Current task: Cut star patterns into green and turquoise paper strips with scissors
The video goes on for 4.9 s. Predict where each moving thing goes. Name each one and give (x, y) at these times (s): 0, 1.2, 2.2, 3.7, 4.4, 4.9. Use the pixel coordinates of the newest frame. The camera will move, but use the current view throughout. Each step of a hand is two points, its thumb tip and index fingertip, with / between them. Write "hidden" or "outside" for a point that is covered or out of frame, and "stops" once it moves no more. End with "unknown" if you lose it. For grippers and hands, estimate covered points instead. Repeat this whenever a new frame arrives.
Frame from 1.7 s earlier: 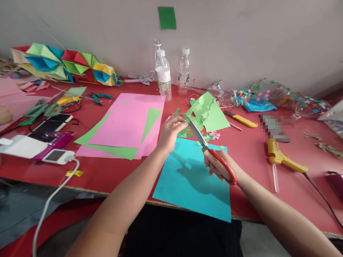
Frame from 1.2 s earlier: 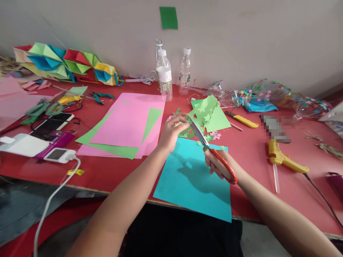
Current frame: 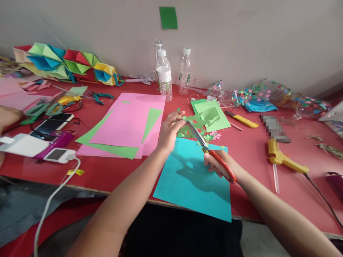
red-handled scissors: (208, 149) (211, 145) (229, 136) (211, 149) stops
green paper strip with star cutouts: (204, 119) (195, 120) (210, 133) (182, 107) stops
left hand: (184, 121)/(185, 124) (184, 118)/(184, 121) (201, 133)/(198, 144) (191, 122)/(189, 127) stops
right hand: (200, 154)/(208, 166) (202, 150)/(209, 161) (216, 144)/(223, 154) (200, 154)/(209, 163) stops

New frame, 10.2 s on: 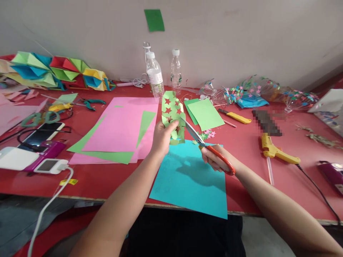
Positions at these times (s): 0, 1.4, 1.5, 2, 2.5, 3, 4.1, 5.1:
left hand: (178, 121)/(177, 122) (181, 121)/(179, 125) (182, 121)/(180, 124) (183, 122)/(183, 122) (185, 123)/(184, 123) (182, 123)/(179, 127) (184, 124)/(186, 129) (177, 122)/(179, 126)

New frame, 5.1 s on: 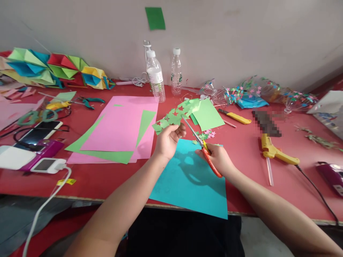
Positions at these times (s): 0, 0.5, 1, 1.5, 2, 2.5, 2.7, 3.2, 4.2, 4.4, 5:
green paper strip with star cutouts: (176, 116) (173, 109) (177, 112) (174, 112) (178, 114) stops
left hand: (178, 122)/(180, 125) (176, 117)/(175, 122) (177, 120)/(177, 127) (175, 119)/(176, 127) (180, 121)/(178, 130) (179, 121)/(179, 132) (179, 121)/(178, 131) (179, 122)/(177, 132) (176, 120)/(175, 130) (179, 122)/(178, 133) (183, 122)/(183, 135)
right hand: (193, 149)/(210, 156) (195, 155)/(204, 164) (194, 155)/(205, 163) (194, 155)/(206, 163) (195, 155)/(204, 164) (196, 153)/(205, 164) (195, 152)/(207, 163) (196, 152)/(208, 162) (195, 153)/(206, 162) (196, 152)/(205, 164) (194, 150)/(201, 165)

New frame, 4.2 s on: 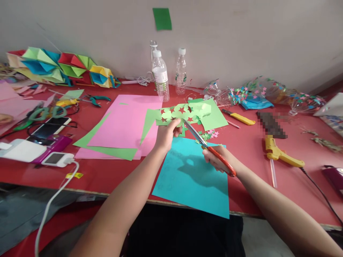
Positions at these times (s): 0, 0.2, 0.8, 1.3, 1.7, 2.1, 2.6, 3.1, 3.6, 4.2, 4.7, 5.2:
left hand: (180, 119)/(179, 129) (183, 120)/(181, 132) (186, 121)/(187, 134) (189, 122)/(188, 134) (188, 122)/(187, 134) (184, 122)/(182, 133) (186, 120)/(185, 126) (181, 119)/(181, 125) stops

